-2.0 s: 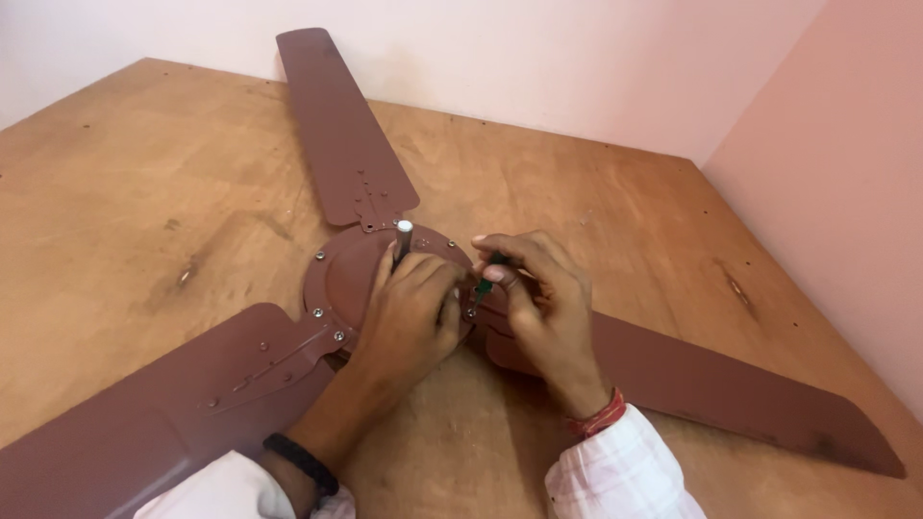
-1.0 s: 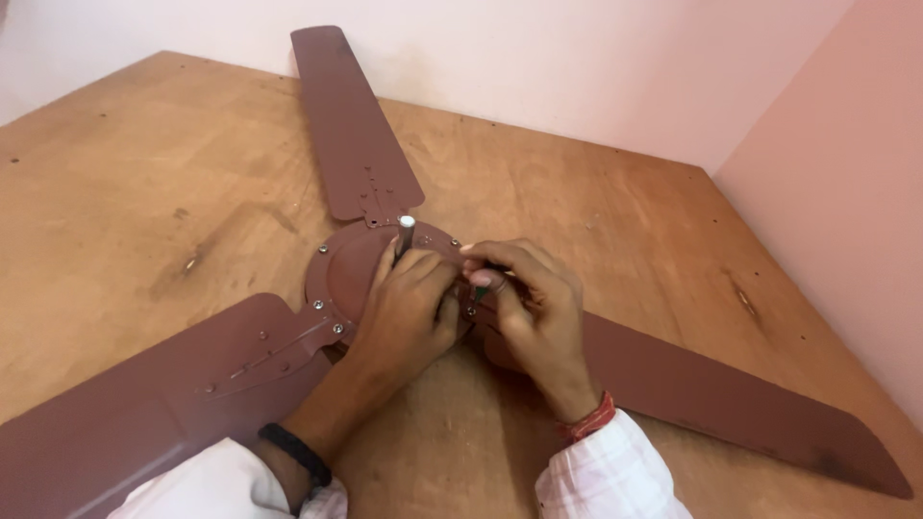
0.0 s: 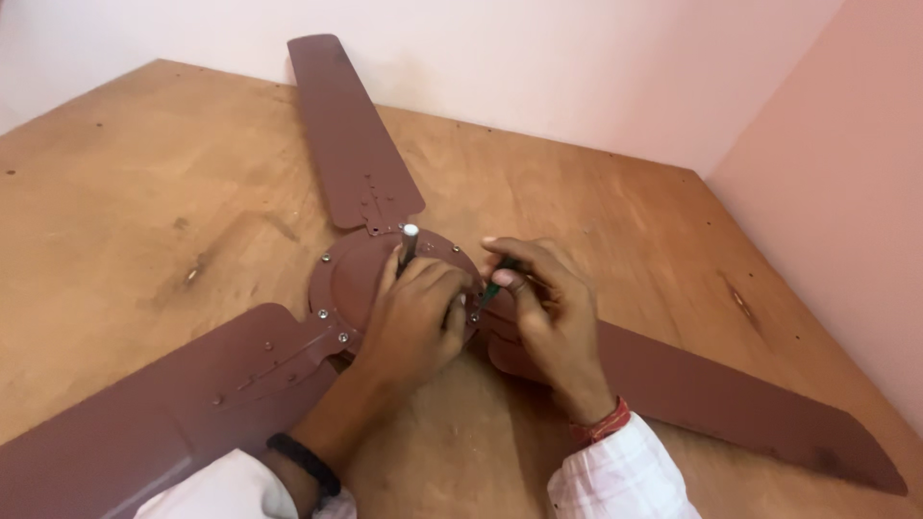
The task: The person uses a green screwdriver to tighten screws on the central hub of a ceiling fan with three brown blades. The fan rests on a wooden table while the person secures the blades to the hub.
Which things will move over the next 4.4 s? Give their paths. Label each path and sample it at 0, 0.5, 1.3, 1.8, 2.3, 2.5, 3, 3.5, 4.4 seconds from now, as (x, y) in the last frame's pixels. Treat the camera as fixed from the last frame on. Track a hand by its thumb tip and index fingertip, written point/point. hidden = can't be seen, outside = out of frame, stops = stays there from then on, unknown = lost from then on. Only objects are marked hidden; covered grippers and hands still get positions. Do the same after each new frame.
left hand: (456, 298)/(470, 288) (472, 317)/(471, 284) (478, 318)/(470, 286) (475, 316)/(468, 288) (473, 316)/(474, 282) (475, 315)/(474, 287) (467, 296)/(466, 285) (459, 299)/(466, 283) (459, 306)/(464, 287)

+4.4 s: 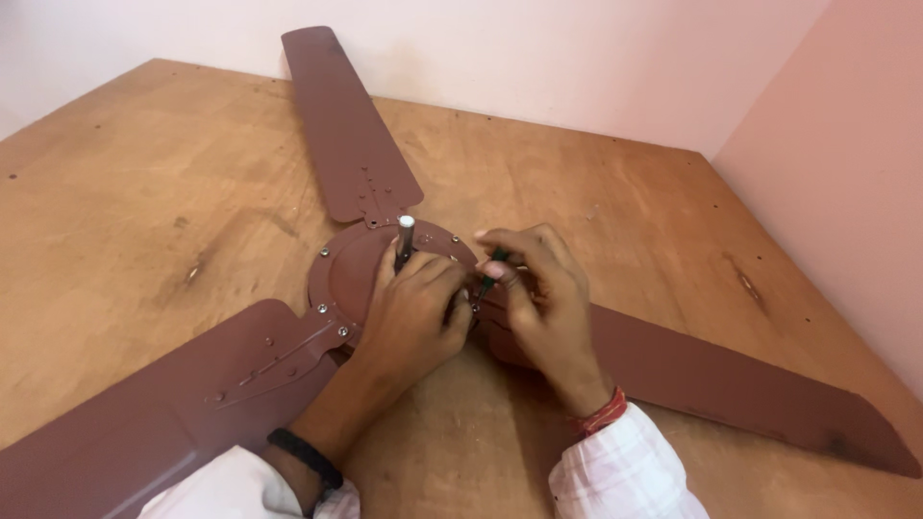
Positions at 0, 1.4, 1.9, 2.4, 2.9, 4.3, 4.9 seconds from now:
left hand: (461, 299)/(466, 279) (464, 300)/(465, 284) (462, 301)/(467, 284) (461, 302)/(469, 279) (461, 300)/(464, 284) (396, 265)/(393, 229) (426, 247)/(409, 226)

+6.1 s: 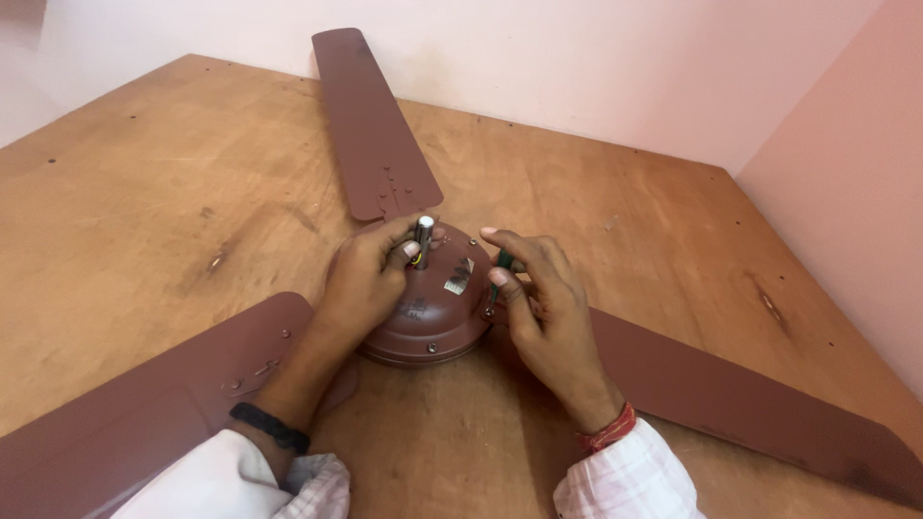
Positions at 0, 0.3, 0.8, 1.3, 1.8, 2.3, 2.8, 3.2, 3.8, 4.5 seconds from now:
left hand: (410, 244)/(431, 214) (419, 268)/(418, 201) (408, 258)/(407, 229) (416, 246)/(410, 229) (398, 239)/(400, 228) (416, 265)/(407, 231) (428, 271)/(424, 206) (437, 260)/(425, 224) (425, 252)/(426, 223) (424, 244)/(427, 222)

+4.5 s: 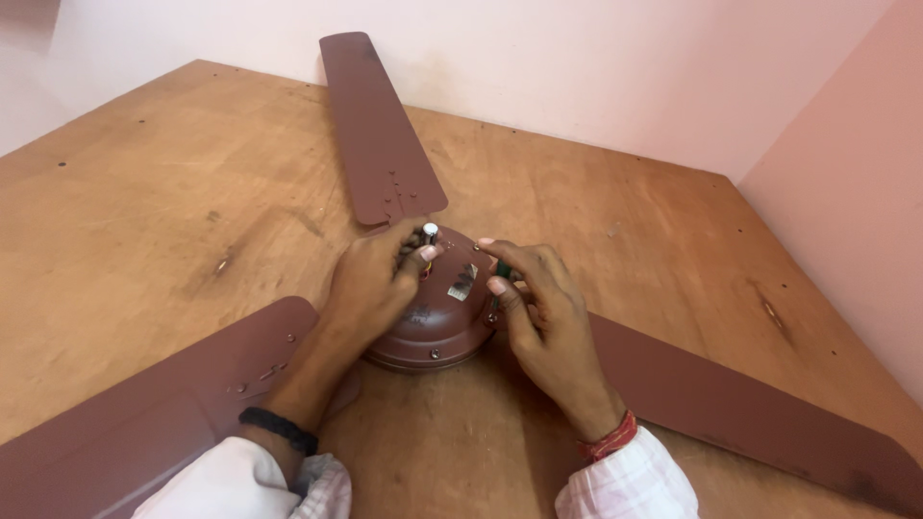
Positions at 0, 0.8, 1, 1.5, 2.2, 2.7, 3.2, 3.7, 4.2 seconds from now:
left hand: (427, 250)/(431, 229) (425, 257)/(436, 229) (425, 256)/(435, 228) (428, 255)/(434, 231) (433, 276)/(438, 228) (492, 338)/(493, 272) (494, 353)/(487, 290) (471, 309)/(474, 295) (472, 307)/(472, 296)
right hand: (495, 283)/(481, 245) (494, 281)/(483, 244) (494, 282)/(483, 244) (492, 282)/(481, 245) (496, 283)/(485, 244) (501, 282)/(497, 243) (518, 288)/(510, 226) (509, 286)/(517, 228) (508, 285)/(512, 236)

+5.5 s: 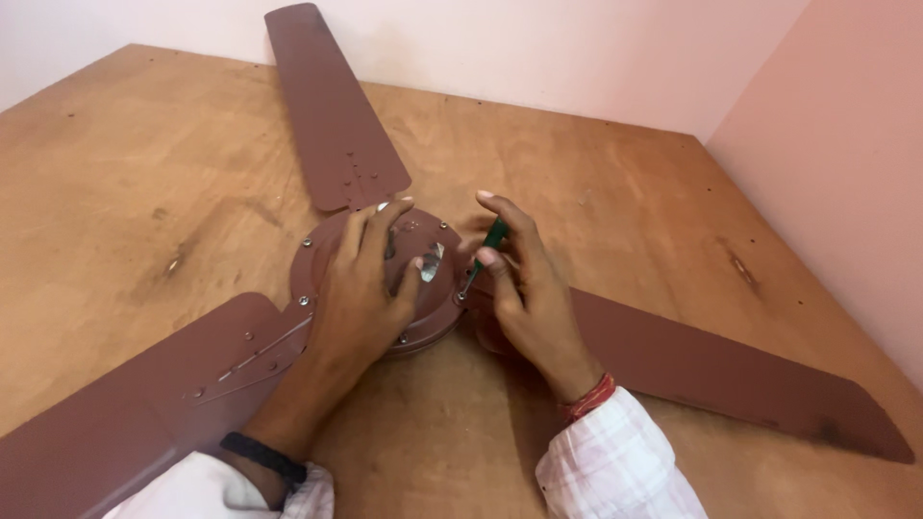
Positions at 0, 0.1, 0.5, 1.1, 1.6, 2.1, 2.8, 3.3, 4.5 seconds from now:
right hand: (482, 254)/(481, 201) (472, 260)/(481, 209) (468, 268)/(477, 197) (466, 262)/(484, 192) (476, 266)/(485, 184) (475, 264)/(496, 197) (471, 262)/(482, 188) (466, 262)/(487, 196) (471, 266)/(498, 193)

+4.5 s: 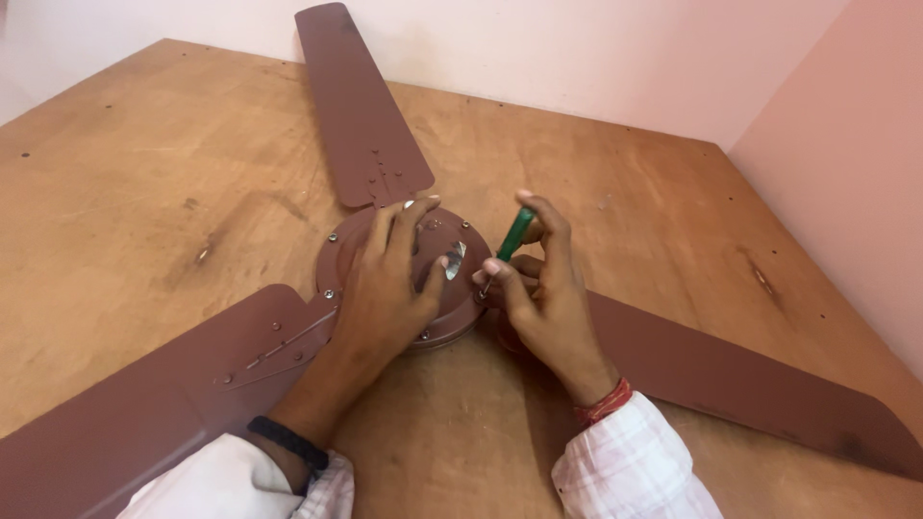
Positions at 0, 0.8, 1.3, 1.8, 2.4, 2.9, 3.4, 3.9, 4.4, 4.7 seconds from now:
left hand: (442, 266)/(433, 199) (439, 265)/(431, 198) (439, 265)/(431, 198) (437, 265)/(431, 198) (437, 264)/(433, 198) (438, 262)/(431, 198) (438, 263)/(431, 198) (437, 265)/(430, 200) (477, 309)/(462, 273) (476, 302)/(467, 283)
right hand: (495, 266)/(525, 195) (499, 258)/(504, 197) (485, 265)/(509, 197) (494, 263)/(500, 198) (496, 258)/(501, 200) (499, 259)/(508, 200) (509, 249)/(511, 197) (501, 256)/(500, 197) (502, 247)/(509, 207) (498, 251)/(504, 210)

